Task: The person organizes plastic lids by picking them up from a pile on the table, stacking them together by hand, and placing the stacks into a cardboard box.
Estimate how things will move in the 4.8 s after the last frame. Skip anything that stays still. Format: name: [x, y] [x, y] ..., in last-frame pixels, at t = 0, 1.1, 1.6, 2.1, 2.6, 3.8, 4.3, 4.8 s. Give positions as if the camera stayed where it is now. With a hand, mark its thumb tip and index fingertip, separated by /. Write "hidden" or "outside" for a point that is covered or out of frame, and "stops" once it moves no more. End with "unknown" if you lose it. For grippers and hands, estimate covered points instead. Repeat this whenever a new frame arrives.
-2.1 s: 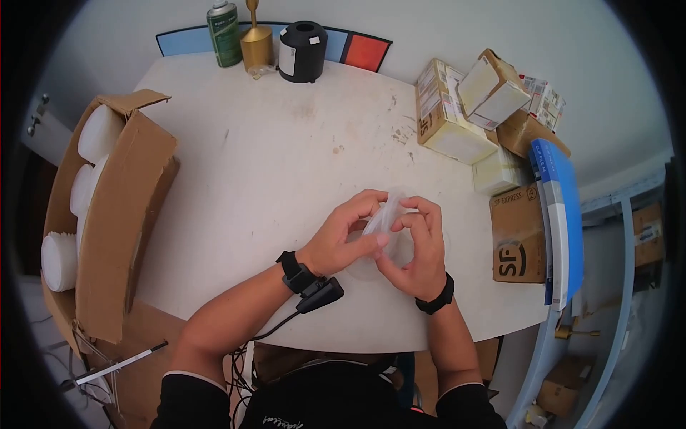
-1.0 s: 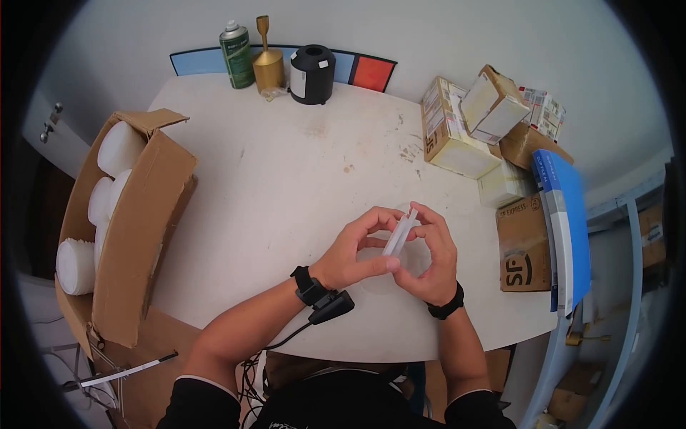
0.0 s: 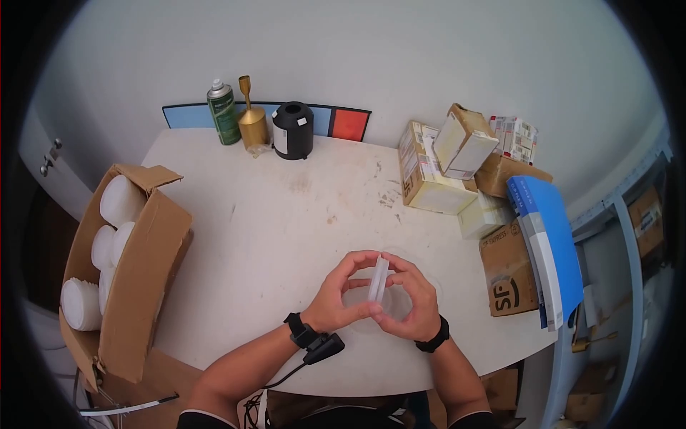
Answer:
stack of translucent plastic lids: [378, 281] [338, 259] [337, 261] [339, 263] [347, 268] [362, 280] [361, 277] [336, 260]
clear round plastic lid: hidden [408, 270] [407, 273] [400, 258] [396, 273] hidden hidden hidden
left hand: [382, 309]/[378, 253] [326, 244]/[348, 233] [321, 244]/[347, 234] [323, 248]/[351, 237] [338, 257]/[361, 245] [365, 297]/[371, 255] [365, 292]/[371, 253] [320, 242]/[348, 236]
right hand: [375, 310]/[388, 286] [417, 282]/[432, 250] [417, 277]/[424, 255] [419, 269]/[420, 263] [414, 280]/[406, 272] [363, 323]/[364, 303] [373, 310]/[374, 284] [419, 299]/[434, 265]

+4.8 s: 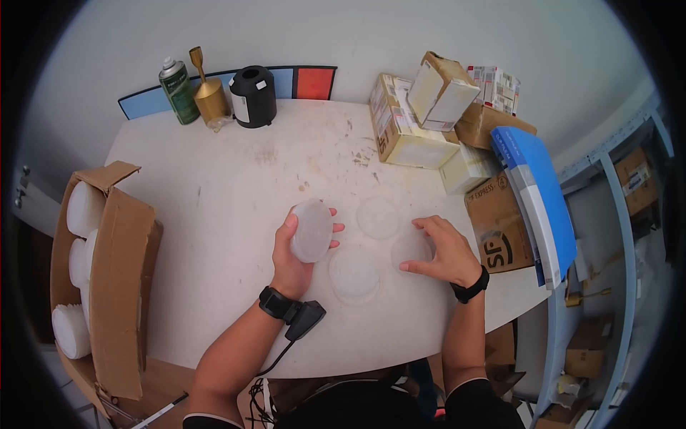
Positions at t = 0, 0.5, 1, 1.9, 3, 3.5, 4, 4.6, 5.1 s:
stack of translucent plastic lids: [311, 231] [313, 232] [313, 231] [329, 230] [330, 239] stops
clear round plastic lid: [411, 253] [411, 253] [397, 225] [370, 222] [353, 229] [349, 232] [343, 232] [340, 234] hidden
left hand: [290, 213]/[322, 202] [292, 213]/[326, 203] [292, 214]/[326, 204] [338, 248]/[327, 200] [352, 261]/[327, 204] [353, 260]/[326, 201] stops
right hand: [407, 263]/[419, 225] [409, 252]/[417, 230] [417, 230]/[411, 216] [442, 247]/[386, 213] [443, 242]/[372, 224] [436, 245]/[368, 226] [432, 246]/[366, 228] [427, 249]/[361, 231] [415, 269]/[357, 232]

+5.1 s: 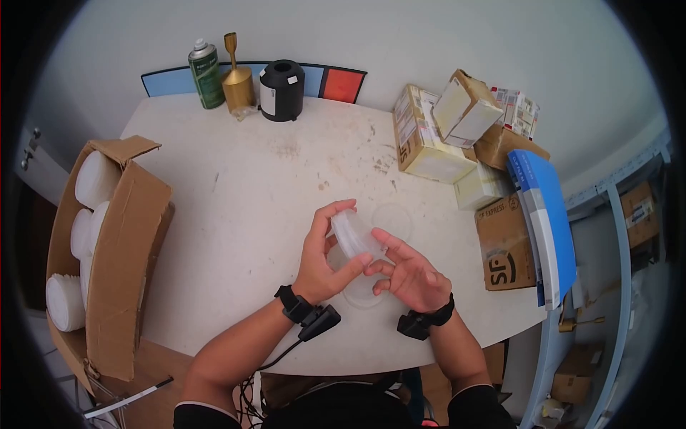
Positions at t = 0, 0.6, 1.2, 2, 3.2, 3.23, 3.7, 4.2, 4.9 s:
stack of translucent plastic lids: [353, 236] [352, 237] [357, 244] [367, 264] [381, 246] [381, 246] [395, 242] [457, 222] [449, 226]
left hand: [369, 257]/[350, 203] [367, 259]/[350, 204] [373, 268]/[355, 208] [368, 276]/[370, 225] [366, 248]/[364, 228] [366, 247]/[364, 228] [364, 245]/[364, 232] [357, 239]/[358, 230] [358, 251]/[361, 230]
right hand: [430, 276]/[375, 236] [406, 289]/[375, 239] [396, 287]/[372, 246] [387, 264]/[376, 246] [403, 253]/[398, 240] [403, 253]/[398, 240] [419, 243]/[423, 228] [474, 223]/[476, 217] [471, 222]/[474, 221]

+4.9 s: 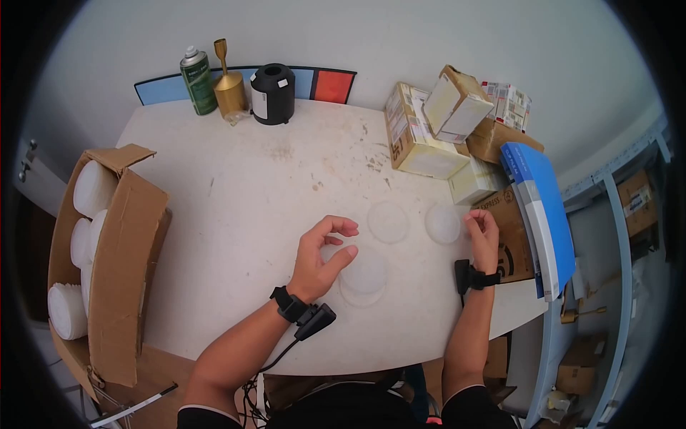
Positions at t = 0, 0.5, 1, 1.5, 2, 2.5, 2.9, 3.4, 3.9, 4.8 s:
clear round plastic lid: [388, 221] [388, 221] [388, 221] [392, 233] [393, 230] [364, 239] [357, 241] [361, 239] [365, 251] [369, 256]
left hand: [353, 250]/[355, 229] [347, 244]/[356, 232] [346, 235]/[338, 250] [344, 235]/[327, 262] [344, 232]/[337, 255] [352, 237]/[353, 239] [355, 242]/[353, 245] [353, 241]/[353, 238] [362, 258]/[359, 253] [361, 248]/[361, 242]
right hand: [466, 217]/[469, 216] [433, 229]/[436, 221] [398, 260]/[399, 245] [402, 259]/[403, 253] [403, 251]/[406, 246] [385, 272]/[379, 265] [379, 270]/[380, 254] [383, 261]/[393, 235] [382, 265]/[385, 238] [391, 258]/[384, 236]

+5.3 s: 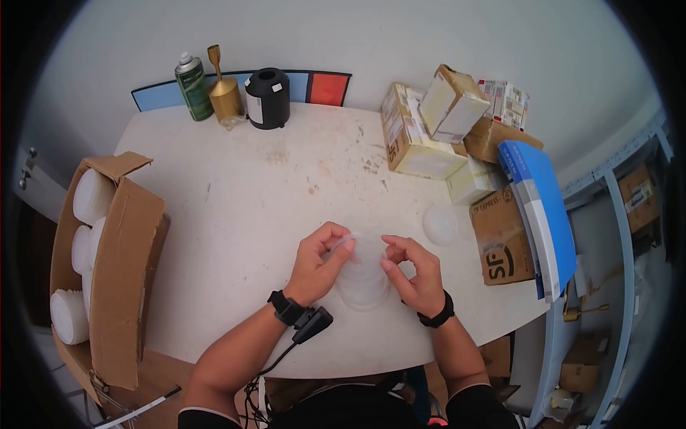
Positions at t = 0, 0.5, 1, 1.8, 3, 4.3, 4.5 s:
clear round plastic lid: [359, 255] [328, 235] [329, 235] [330, 232] [351, 251] [334, 226] [335, 228]
thin stack of translucent lids: [362, 279] [362, 279] [370, 275] [376, 270] [380, 257] [380, 275] [377, 280]
left hand: [349, 242]/[351, 240] [313, 215]/[316, 217] [313, 215]/[316, 217] [313, 215]/[315, 216] [359, 259]/[357, 248] [306, 217]/[313, 233] [309, 218]/[318, 233]
right hand: [384, 266]/[385, 238] [361, 308]/[366, 251] [363, 301]/[373, 246] [371, 292]/[381, 239] [371, 283]/[393, 233] [369, 290]/[382, 262] [365, 298]/[378, 268]

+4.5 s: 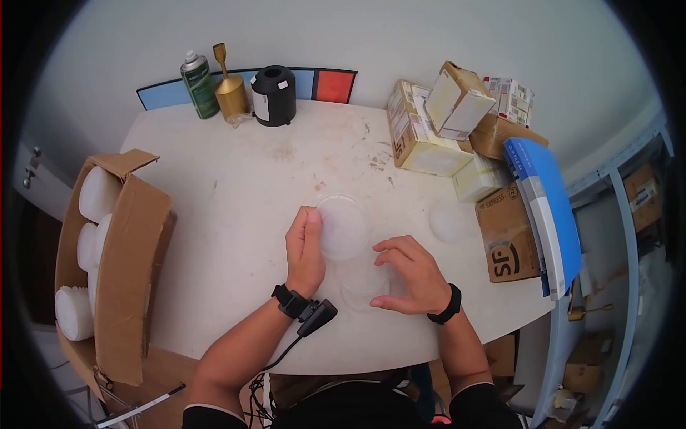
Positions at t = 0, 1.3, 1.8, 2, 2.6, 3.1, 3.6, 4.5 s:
clear round plastic lid: [342, 224] [378, 235] [369, 238] [374, 243] hidden hidden hidden hidden
thin stack of translucent lids: [384, 275] [397, 236] [391, 257] [392, 259] [391, 260] [385, 259] [386, 261] [388, 265]
left hand: [316, 214]/[325, 229] [361, 244]/[358, 245] [354, 242]/[357, 219] [358, 246]/[360, 218] [365, 258]/[375, 233] [362, 247]/[369, 232] [366, 256]/[374, 241] [367, 259]/[376, 243]
right hand: [371, 294]/[384, 264] [412, 248]/[414, 237] [412, 249]/[417, 231] [411, 250]/[421, 241] [410, 249]/[419, 243] [405, 253]/[414, 249] stops

